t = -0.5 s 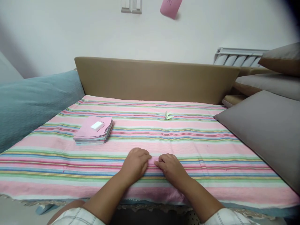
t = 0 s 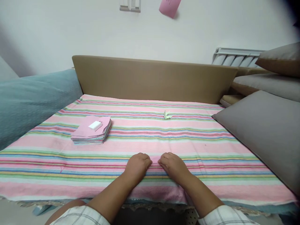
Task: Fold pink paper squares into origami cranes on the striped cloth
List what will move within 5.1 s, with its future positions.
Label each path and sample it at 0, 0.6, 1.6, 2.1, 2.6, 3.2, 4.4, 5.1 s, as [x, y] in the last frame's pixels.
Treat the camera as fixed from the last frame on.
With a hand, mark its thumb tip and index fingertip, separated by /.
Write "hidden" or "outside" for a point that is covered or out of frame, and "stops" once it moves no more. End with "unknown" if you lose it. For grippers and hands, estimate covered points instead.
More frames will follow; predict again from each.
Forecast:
left hand: [150, 163]/[151, 165] [148, 164]/[149, 165] [150, 162]/[151, 157] [151, 161]/[152, 159] [150, 162]/[151, 159] [150, 161]/[148, 162] [148, 162]/[150, 165] [148, 162]/[151, 164]
right hand: [160, 162]/[161, 166] [156, 163]/[155, 162] [157, 158]/[155, 158] [157, 160]/[155, 161] [158, 159]/[153, 157] [159, 160]/[153, 160] [155, 155]/[155, 157] [157, 162]/[154, 164]

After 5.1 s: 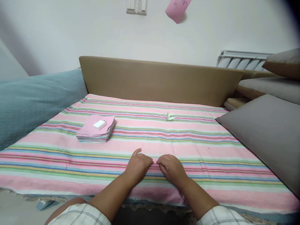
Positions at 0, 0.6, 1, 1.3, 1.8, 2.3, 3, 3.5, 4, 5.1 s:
left hand: [151, 162]/[153, 165] [149, 165]/[154, 167] [138, 161]/[140, 165] [150, 169]/[157, 164] [156, 180]/[158, 164] [148, 165]/[150, 163] [147, 166]/[147, 168] [143, 173]/[149, 167] [149, 168]/[153, 162] [151, 172]/[147, 174]
right hand: [160, 163]/[157, 164] [160, 165]/[156, 168] [162, 168]/[156, 167] [161, 168]/[157, 168] [175, 162]/[172, 166] [158, 165]/[154, 164] [159, 167]/[154, 168] [164, 171]/[155, 167] [167, 171]/[157, 168] [157, 163]/[152, 156]

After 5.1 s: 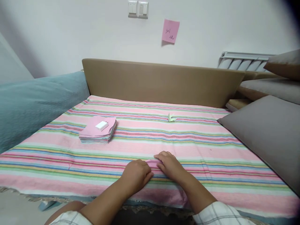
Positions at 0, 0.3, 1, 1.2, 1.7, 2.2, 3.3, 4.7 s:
left hand: [152, 173]/[149, 175] [152, 174]/[149, 177] [155, 156]/[153, 157] [154, 157]/[151, 157] [153, 159]/[153, 157] [154, 164]/[154, 156] [153, 160]/[153, 156] [153, 159]/[153, 160]
right hand: [158, 164]/[153, 157] [159, 163]/[155, 162] [156, 155]/[155, 155] [155, 155]/[158, 154] [155, 157]/[154, 155] [158, 156]/[155, 154] [158, 164]/[154, 154] [156, 158]/[156, 160]

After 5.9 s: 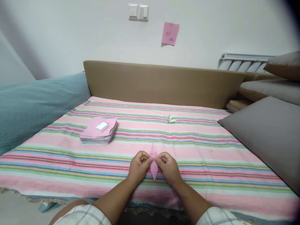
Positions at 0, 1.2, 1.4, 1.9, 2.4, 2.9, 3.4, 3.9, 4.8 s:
pink origami paper being folded: [154, 162] [154, 162] [154, 163] [155, 164] [155, 163] [154, 166] [154, 166] [153, 161] [155, 156]
left hand: [154, 158]/[149, 158] [155, 158]/[148, 157] [154, 159]/[149, 155] [154, 157]/[152, 160] [156, 161]/[152, 155] [153, 156]/[152, 160] [158, 162]/[153, 156] [154, 157]/[148, 153] [154, 158]/[155, 154]
right hand: [155, 157]/[158, 160] [154, 157]/[156, 159] [154, 158]/[156, 160] [154, 159]/[157, 161] [155, 158]/[158, 160] [154, 160]/[157, 163] [156, 156]/[158, 163] [154, 158]/[154, 155] [155, 157]/[153, 153]

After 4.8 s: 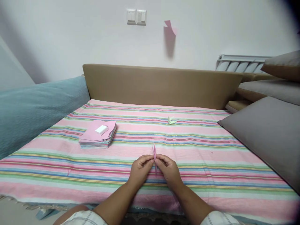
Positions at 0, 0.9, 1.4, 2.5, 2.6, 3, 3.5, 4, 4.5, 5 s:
pink origami paper being folded: [155, 159] [152, 164] [154, 158] [154, 155] [154, 155] [154, 156] [151, 157] [151, 160] [152, 164] [154, 161]
left hand: [154, 161]/[155, 157] [151, 157]/[147, 157] [155, 164]/[153, 160] [153, 160]/[147, 161] [153, 160]/[147, 159] [153, 159]/[151, 151] [155, 160]/[152, 162] [153, 159]/[152, 163] [152, 157]/[149, 163] [155, 160]/[154, 168]
right hand: [156, 160]/[154, 156] [156, 166]/[151, 161] [157, 162]/[153, 159] [155, 159]/[159, 162] [155, 159]/[158, 161] [155, 159]/[153, 159] [153, 163]/[152, 163] [149, 167]/[153, 175] [149, 169]/[151, 180] [152, 165]/[152, 177]

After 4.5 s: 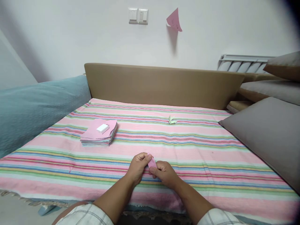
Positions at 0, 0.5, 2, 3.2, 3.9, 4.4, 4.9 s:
pink origami paper being folded: [152, 162] [154, 160] [153, 155] [156, 156] stops
left hand: [152, 156]/[150, 162] [156, 159]/[154, 166] [153, 157]/[151, 155] [156, 164]/[156, 158] [157, 162]/[156, 159] [158, 162]/[153, 159] [158, 163]/[154, 161]
right hand: [150, 167]/[152, 178] [152, 164]/[153, 175] [158, 158]/[156, 157] [157, 157]/[156, 160] [157, 158]/[157, 160] [157, 159]/[155, 160] [156, 159]/[155, 161]

